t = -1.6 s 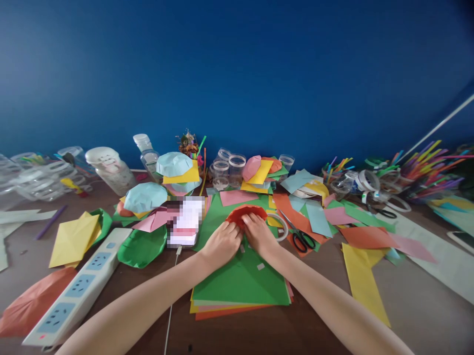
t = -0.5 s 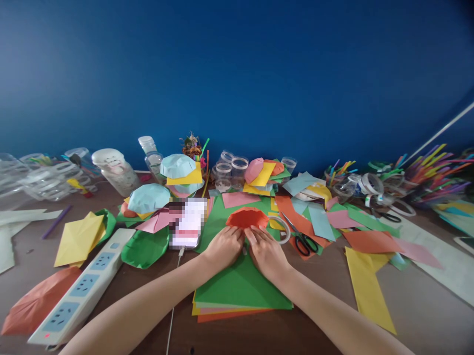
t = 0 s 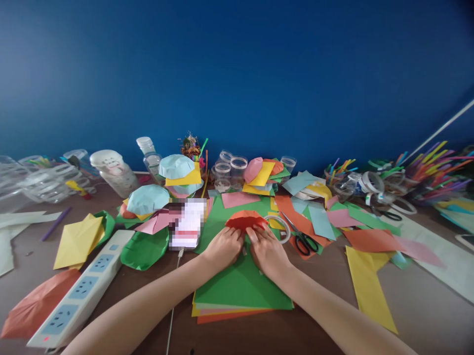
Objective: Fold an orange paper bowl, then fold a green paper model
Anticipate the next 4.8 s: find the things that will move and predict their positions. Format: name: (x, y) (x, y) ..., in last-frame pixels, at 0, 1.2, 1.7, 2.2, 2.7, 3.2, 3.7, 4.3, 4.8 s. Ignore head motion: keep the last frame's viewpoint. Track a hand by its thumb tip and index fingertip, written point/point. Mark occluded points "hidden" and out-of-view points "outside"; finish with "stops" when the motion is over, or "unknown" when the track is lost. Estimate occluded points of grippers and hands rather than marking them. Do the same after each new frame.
left hand: (239, 243)/(244, 234) (237, 236)/(239, 230) (239, 235)/(241, 232) (241, 236)/(244, 235) (240, 236)/(244, 237) (242, 237)/(243, 237) (244, 237)/(245, 234) (240, 235)/(243, 235) (241, 230)/(244, 230)
right hand: (255, 242)/(246, 230) (259, 237)/(248, 233) (257, 238)/(248, 232) (252, 239)/(248, 233) (252, 239)/(248, 234) (251, 237)/(248, 228) (252, 234)/(248, 227) (257, 235)/(249, 233) (253, 231)/(244, 224)

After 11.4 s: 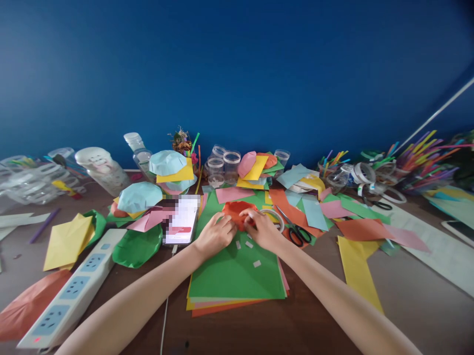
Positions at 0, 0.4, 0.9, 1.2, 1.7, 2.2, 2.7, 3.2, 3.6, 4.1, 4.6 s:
left hand: (233, 229)/(236, 227) (234, 227)/(233, 225) (233, 226)/(233, 227) (231, 227)/(239, 226) (229, 228)/(237, 227) (228, 226)/(236, 227) (236, 229)/(240, 226) (230, 226)/(240, 228) (232, 226)/(237, 228) (229, 225)/(235, 226) (226, 223)/(233, 228)

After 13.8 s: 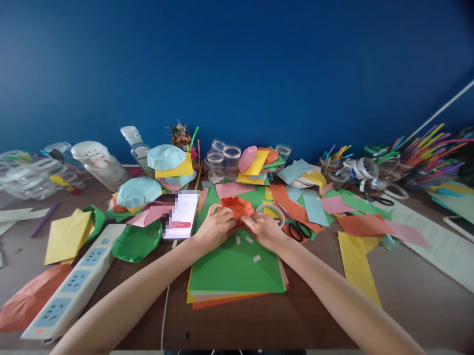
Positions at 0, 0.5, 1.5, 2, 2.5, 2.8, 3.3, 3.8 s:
left hand: (235, 225)/(238, 225) (232, 223)/(236, 227) (231, 222)/(233, 222) (231, 225)/(233, 226) (228, 222)/(234, 228) (225, 222)/(235, 224) (232, 224)/(240, 221) (234, 224)/(240, 224)
right hand: (247, 223)/(238, 221) (249, 224)/(239, 221) (250, 223)/(244, 210) (246, 225)/(237, 219) (252, 227)/(241, 227) (247, 224)/(243, 218) (254, 220)/(247, 219) (244, 225)/(237, 215)

